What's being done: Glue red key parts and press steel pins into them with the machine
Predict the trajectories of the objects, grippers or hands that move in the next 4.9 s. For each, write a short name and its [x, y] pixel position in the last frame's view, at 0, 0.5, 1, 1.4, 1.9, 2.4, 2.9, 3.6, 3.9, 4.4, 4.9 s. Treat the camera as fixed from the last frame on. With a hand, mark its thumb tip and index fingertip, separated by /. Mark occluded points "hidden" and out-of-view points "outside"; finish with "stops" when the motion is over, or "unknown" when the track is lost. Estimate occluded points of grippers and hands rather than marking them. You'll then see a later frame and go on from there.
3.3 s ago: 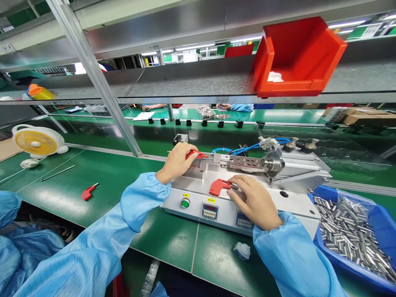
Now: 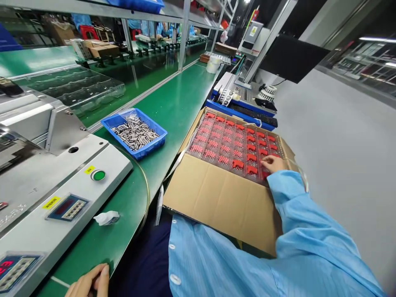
red plastic key part: [265, 172] [250, 158] [152, 261] [68, 290] [32, 288] [54, 271] stops
small white glue bottle: [107, 218] [107, 218] [107, 218] [107, 218] [97, 211] [110, 205] [107, 207] [101, 209] stops
right hand: [251, 157]/[253, 157] [241, 152]/[238, 153] [137, 291]/[107, 256] [84, 289]/[72, 261] [77, 218]/[84, 213] [82, 222]/[91, 209] [77, 222]/[95, 215] [68, 225]/[87, 219] stops

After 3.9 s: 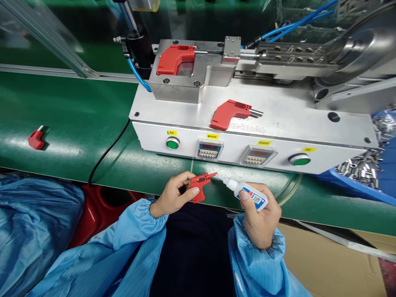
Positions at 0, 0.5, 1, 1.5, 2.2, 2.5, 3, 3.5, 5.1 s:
red plastic key part: [174, 59] [174, 59] [174, 59] [174, 59] [174, 59] [174, 59] [174, 59] [174, 59] [187, 49]
red plastic key part: [199, 186] [199, 185] [200, 185] [200, 185] [200, 186] [199, 186] [195, 191] [201, 190] [215, 172]
left hand: [201, 187]/[199, 188] [201, 187]/[200, 187] [201, 187]/[200, 186] [201, 187]/[200, 187] [201, 187]/[200, 187] [201, 186]/[200, 186] [195, 191]/[193, 187] [200, 192]/[199, 189] [214, 187]/[209, 179]
right hand: [240, 186]/[239, 188] [240, 185]/[238, 188] [240, 186]/[238, 188] [240, 185]/[238, 187] [239, 185]/[238, 188] [245, 188]/[241, 185] [241, 197]/[244, 184] [370, 165]/[364, 164] [198, 35]/[194, 47]

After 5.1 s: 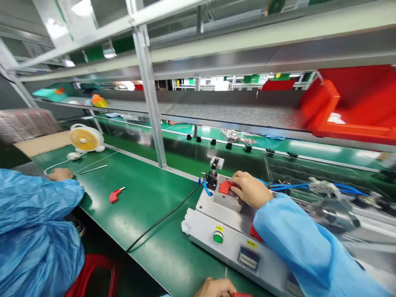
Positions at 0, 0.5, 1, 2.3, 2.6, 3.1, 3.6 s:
red plastic key part: [227, 187] [271, 209] hidden [295, 247] stops
red plastic key part: [241, 295] [231, 288] [219, 281] [223, 192] stops
right hand: [233, 183]/[230, 186] [265, 204]/[264, 200] unknown

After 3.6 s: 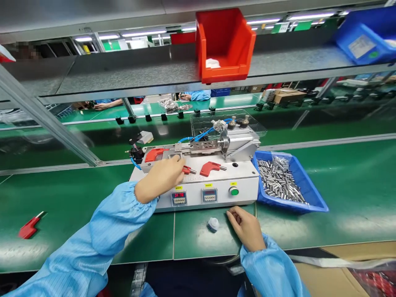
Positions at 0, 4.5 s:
right hand: [228, 209]/[230, 218] [207, 253]/[211, 259]

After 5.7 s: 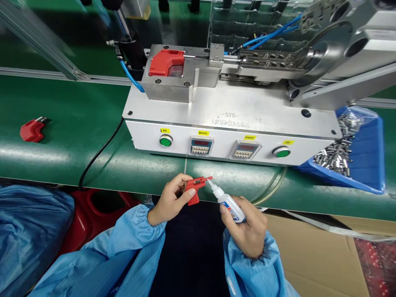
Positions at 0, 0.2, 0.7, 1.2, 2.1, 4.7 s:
red plastic key part: [165, 62] [165, 62] [165, 62] [165, 62] [165, 62] [172, 52]
red plastic key part: [194, 189] [194, 189] [193, 188] [192, 189] [185, 185] [193, 169]
small white glue bottle: [229, 205] [229, 204] [230, 202] [228, 205] [239, 183] hidden
left hand: [195, 187]/[194, 185] [195, 187]/[194, 185] [194, 185]/[193, 185] [193, 186]/[192, 185] [185, 182]/[182, 178] [192, 173]/[191, 167]
right hand: [223, 201]/[224, 201] [224, 200]/[225, 200] [222, 201]/[223, 200] [222, 201]/[222, 200] [234, 185]/[234, 176] [193, 37]/[186, 47]

